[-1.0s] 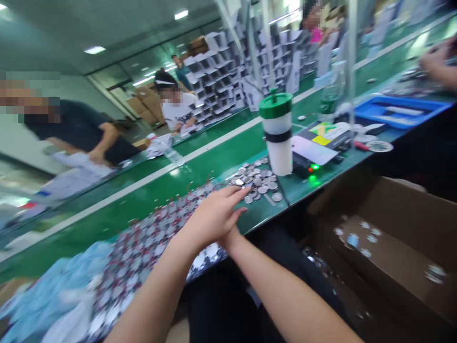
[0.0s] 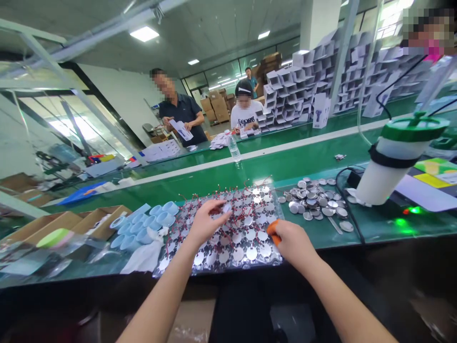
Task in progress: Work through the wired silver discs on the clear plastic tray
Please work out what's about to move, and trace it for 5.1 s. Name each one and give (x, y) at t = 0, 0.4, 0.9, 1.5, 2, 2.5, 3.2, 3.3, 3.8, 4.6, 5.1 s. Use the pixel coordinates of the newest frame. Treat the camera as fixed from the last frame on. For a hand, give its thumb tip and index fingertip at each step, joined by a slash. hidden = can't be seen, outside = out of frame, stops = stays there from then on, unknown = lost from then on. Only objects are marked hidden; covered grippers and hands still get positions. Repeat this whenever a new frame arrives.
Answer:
flat metal pry tool: hidden hidden hidden (258, 220) (249, 230) (246, 230) (265, 249) (269, 252) (283, 267) (258, 258) (244, 252)
wired silver disc: (226, 208) (231, 196) (237, 182) stops
left hand: (230, 213)/(227, 204) (246, 175)/(241, 168) (248, 228)/(248, 221) (226, 245)/(230, 239) (228, 251)/(231, 235) (227, 253)/(226, 242) (235, 256)/(241, 248) (236, 257)/(240, 250) (236, 255)/(240, 253) (232, 254)/(243, 247) (233, 253)/(234, 248)
right hand: (276, 236)/(268, 237) (284, 220)/(279, 217) (276, 212)/(279, 209) (261, 222)/(267, 218) (251, 231)/(256, 226) (249, 231)/(254, 226) (274, 248)/(269, 245) (280, 260)/(274, 258) (292, 282)/(280, 276) (260, 254)/(266, 249) (246, 249)/(250, 245)

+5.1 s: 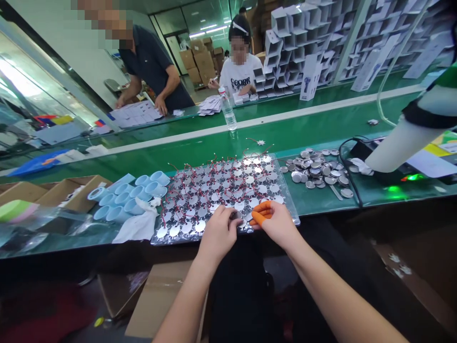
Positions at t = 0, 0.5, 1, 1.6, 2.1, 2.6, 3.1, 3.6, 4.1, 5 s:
flat metal pry tool: (249, 218) (245, 214) (243, 214) (246, 217) (249, 214) (253, 205) (267, 197) (280, 189) (291, 183) hidden
wired silver disc: hidden hidden hidden hidden (226, 223) (231, 221) (236, 219) (242, 217) (245, 149) (251, 141)
round silver metal cap: (235, 217) (233, 217) (232, 219) (224, 212) (218, 206) (237, 206) (311, 151) hidden hidden hidden
left hand: (237, 219)/(238, 215) (233, 220)/(236, 214) (232, 221)/(236, 213) (235, 221)/(242, 220) (221, 210)/(218, 201) (232, 207)/(235, 196) (309, 159)/(316, 146) (243, 227)/(249, 213) (244, 154)/(241, 151) (262, 189)/(270, 188)
right hand: (251, 215)/(256, 211) (248, 210)/(253, 208) (246, 211)/(252, 209) (250, 217)/(252, 212) (252, 212)/(256, 208) (259, 204)/(262, 201) (281, 188)/(283, 191) (283, 187)/(287, 188) (298, 181)/(301, 183) (299, 180)/(302, 182)

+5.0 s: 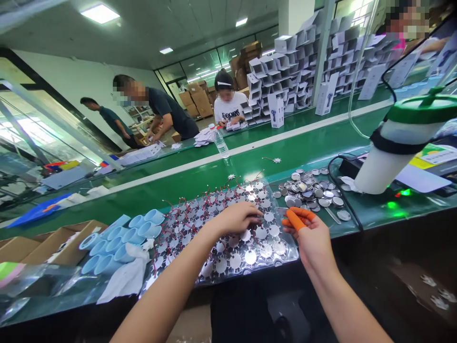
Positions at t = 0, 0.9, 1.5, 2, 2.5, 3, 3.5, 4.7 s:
flat metal pry tool: hidden (276, 216) (260, 229) (249, 240) (240, 255) (239, 255) (238, 254) (234, 247)
round silver metal cap: hidden hidden hidden hidden (221, 266) (221, 268) (221, 266) (212, 251)
left hand: (255, 221)/(263, 218) (235, 226)/(233, 232) (195, 268)/(198, 266) (219, 266)/(219, 250) (232, 267)/(228, 254) (232, 267)/(230, 255) (234, 266)/(231, 256) (208, 254)/(211, 238)
right hand: (287, 212)/(293, 211) (281, 215)/(287, 214) (264, 227)/(271, 225) (252, 239)/(257, 235) (242, 252)/(247, 248) (244, 254)/(244, 251) (244, 255)/(241, 252) (241, 247)/(244, 242)

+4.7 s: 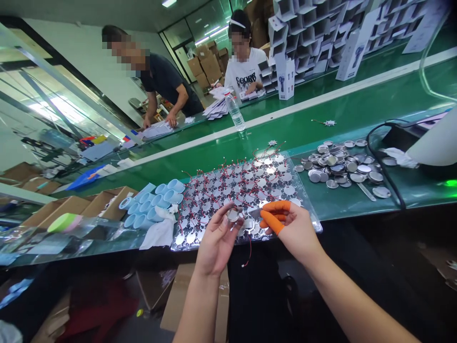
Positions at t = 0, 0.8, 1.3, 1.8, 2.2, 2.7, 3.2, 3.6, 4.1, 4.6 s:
flat metal pry tool: (254, 213) (253, 220) (252, 223) (253, 222) (252, 222) (250, 212) (258, 208) (263, 207) (271, 203) hidden
round silver metal cap: (233, 215) (243, 225) (244, 227) (244, 223) (224, 217) stops
left hand: (229, 218)/(231, 205) (238, 220)/(246, 213) (239, 222)/(247, 216) (246, 227)/(243, 216) (230, 226)/(226, 209) (240, 238)/(243, 221) (245, 235)/(251, 225) (247, 217)/(250, 219) (249, 215)/(251, 219) (291, 257)/(323, 280)
right hand: (262, 214)/(265, 210) (260, 222)/(260, 216) (259, 224)/(257, 220) (258, 224)/(258, 218) (257, 218)/(260, 217) (255, 217)/(256, 215) (263, 208)/(263, 204) (269, 207)/(270, 203) (276, 204)/(277, 201) (290, 193)/(291, 193)

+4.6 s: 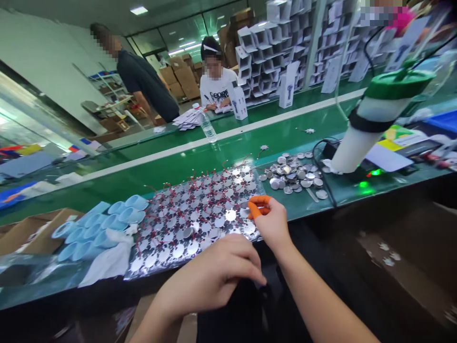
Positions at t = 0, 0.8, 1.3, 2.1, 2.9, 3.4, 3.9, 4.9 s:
flat metal pry tool: hidden hidden hidden hidden hidden hidden (256, 200) (244, 221)
wired silver disc: hidden (213, 218) (236, 150) stops
round silver metal cap: (188, 232) hidden hidden (180, 232) (251, 165) hidden hidden hidden
left hand: (244, 262)/(267, 278) (214, 233)/(213, 220) (229, 158)/(221, 152) (187, 234)/(188, 223) (259, 166)/(263, 161) (249, 212)/(250, 212) (217, 256)/(226, 252) (217, 241)/(219, 228)
right hand: (251, 203)/(253, 202) (253, 199)/(256, 200) (254, 197)/(258, 198) (251, 202)/(254, 203) (258, 198)/(261, 199) (268, 193)/(272, 193) (259, 199)/(265, 197) (246, 217)/(250, 216)

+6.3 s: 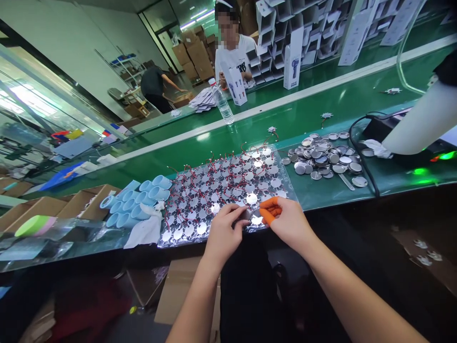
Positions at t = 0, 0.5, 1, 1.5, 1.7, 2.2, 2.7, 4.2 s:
round silver metal cap: (244, 214) (247, 214) (247, 214) (242, 210) (242, 210) (260, 190) (292, 155) hidden
left hand: (243, 219)/(250, 209) (245, 219)/(252, 210) (245, 220)/(251, 209) (245, 215)/(247, 207) (244, 214)/(246, 205) (263, 197)/(263, 184) (296, 152)/(301, 139) (244, 133)/(240, 127)
right hand: (262, 213)/(260, 209) (263, 212)/(261, 209) (263, 213)/(257, 211) (259, 210)/(260, 206) (259, 209)/(259, 206) (268, 201)/(267, 197) (280, 189)/(282, 188) (293, 176)/(295, 178)

